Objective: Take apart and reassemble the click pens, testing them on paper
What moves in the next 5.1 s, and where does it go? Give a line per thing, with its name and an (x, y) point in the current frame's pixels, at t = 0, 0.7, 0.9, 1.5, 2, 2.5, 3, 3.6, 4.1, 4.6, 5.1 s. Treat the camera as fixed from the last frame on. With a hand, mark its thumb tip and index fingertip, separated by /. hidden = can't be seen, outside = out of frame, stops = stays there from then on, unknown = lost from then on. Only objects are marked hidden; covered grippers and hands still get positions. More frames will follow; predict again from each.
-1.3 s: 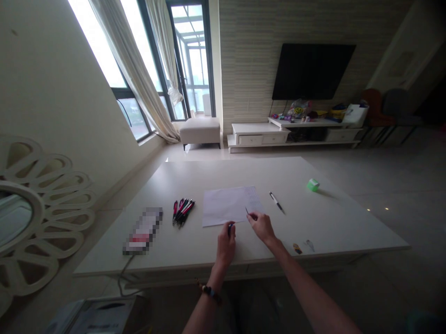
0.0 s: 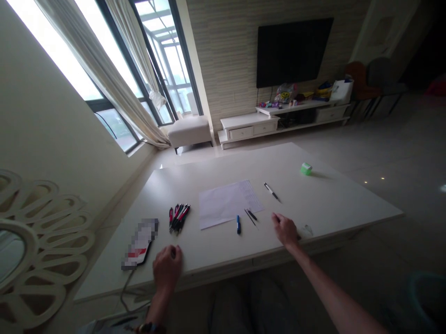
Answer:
thin pen refill: (250, 217) (250, 217) (250, 217) (247, 201) (240, 206) (241, 210) (235, 211) (239, 211) stops
left hand: (179, 248)/(177, 255) (241, 222)/(236, 223) (239, 222)/(238, 224) (233, 221)/(235, 216) (236, 222)/(238, 217) (237, 222)/(239, 218) (236, 222)/(238, 219) (238, 222)/(240, 218) (239, 222)/(242, 220) stops
right hand: (274, 215)/(273, 222) (264, 218)/(264, 221) (255, 223)/(256, 223) (244, 211)/(244, 213) (238, 212)/(238, 214) (238, 209)/(239, 213) (248, 205)/(246, 202) (249, 210)/(249, 210) (251, 198)/(250, 196) (244, 202)/(244, 201) (244, 203)/(245, 202)

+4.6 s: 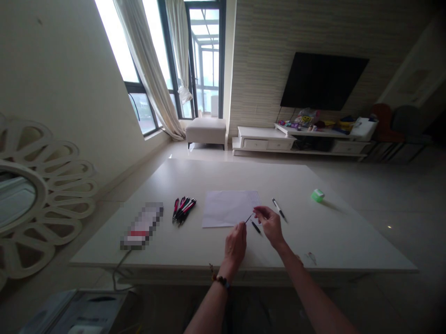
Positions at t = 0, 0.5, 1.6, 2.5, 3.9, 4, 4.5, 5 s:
blue click pen barrel: (244, 225) (245, 224) (244, 224) (244, 225) (248, 229) (248, 229) (250, 230) (252, 230)
black pen grip section: (256, 227) (256, 227) (263, 208) (261, 208) (254, 224) (255, 224) (259, 227) (258, 228)
left hand: (244, 229)/(248, 228) (245, 229)/(248, 228) (244, 228)/(247, 228) (245, 228)/(248, 229) (248, 232)/(249, 230) (249, 233)/(250, 232) stops
right hand: (257, 210)/(255, 209) (256, 212)/(255, 210) (265, 207)/(262, 209) (262, 208)/(259, 212) (250, 225)/(253, 229) (250, 227)/(254, 230) (254, 226)/(258, 237) (256, 225)/(257, 228)

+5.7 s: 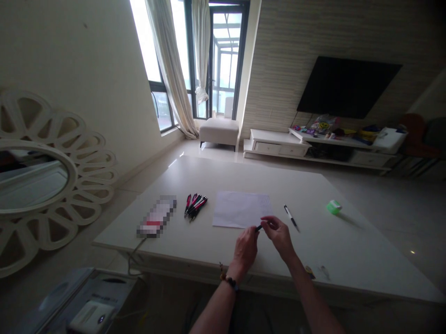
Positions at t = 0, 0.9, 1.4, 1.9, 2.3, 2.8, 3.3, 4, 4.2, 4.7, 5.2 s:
blue click pen barrel: (257, 228) (257, 230) (256, 231) (253, 227) (254, 230) (244, 227) (273, 249) (305, 218) (297, 212) (266, 195) (269, 200)
black pen grip section: (262, 225) (261, 227) (259, 227) (256, 223) (257, 226) (245, 217) (272, 240) (289, 227) (284, 221) (257, 194) (259, 201)
white sheet of paper: (242, 210) (242, 210) (242, 210) (242, 210) (242, 210) (242, 210) (242, 210) (240, 220) stops
left hand: (257, 234)/(259, 233) (258, 235)/(259, 237) (256, 235)/(258, 235) (253, 233)/(256, 236) (255, 234)/(257, 237) (247, 226)/(252, 231) (267, 239)/(282, 248) (222, 249)/(229, 239) stops
right hand: (263, 224)/(263, 223) (263, 225)/(263, 223) (261, 224)/(258, 222) (262, 224)/(257, 217) (261, 221)/(257, 220) (265, 227)/(263, 219) (278, 252)/(274, 245) (320, 209)/(317, 220) (309, 200)/(304, 209) (263, 189)/(258, 193) (259, 197)/(256, 200)

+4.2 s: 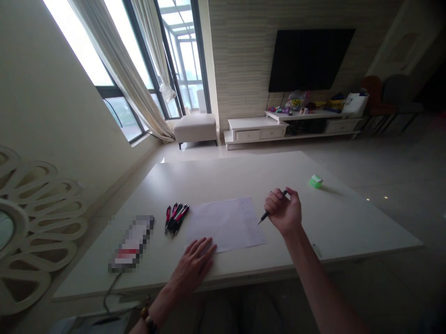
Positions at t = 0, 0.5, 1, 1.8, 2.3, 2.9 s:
blue click pen barrel: (276, 203) (247, 188) (253, 192) (252, 193) (258, 193) (277, 204)
black pen grip section: (264, 217) (238, 190) (243, 196) (243, 197) hidden hidden
left hand: (209, 262)/(217, 246) (209, 262)/(218, 247) (208, 260)/(218, 246) (209, 262)/(218, 247) (208, 261)/(217, 246) (215, 251)/(223, 240)
right hand: (285, 188)/(282, 199) (243, 183)/(239, 189) (241, 191)/(239, 195) (243, 195)/(242, 199) (254, 197)/(258, 186) (278, 211)/(279, 205)

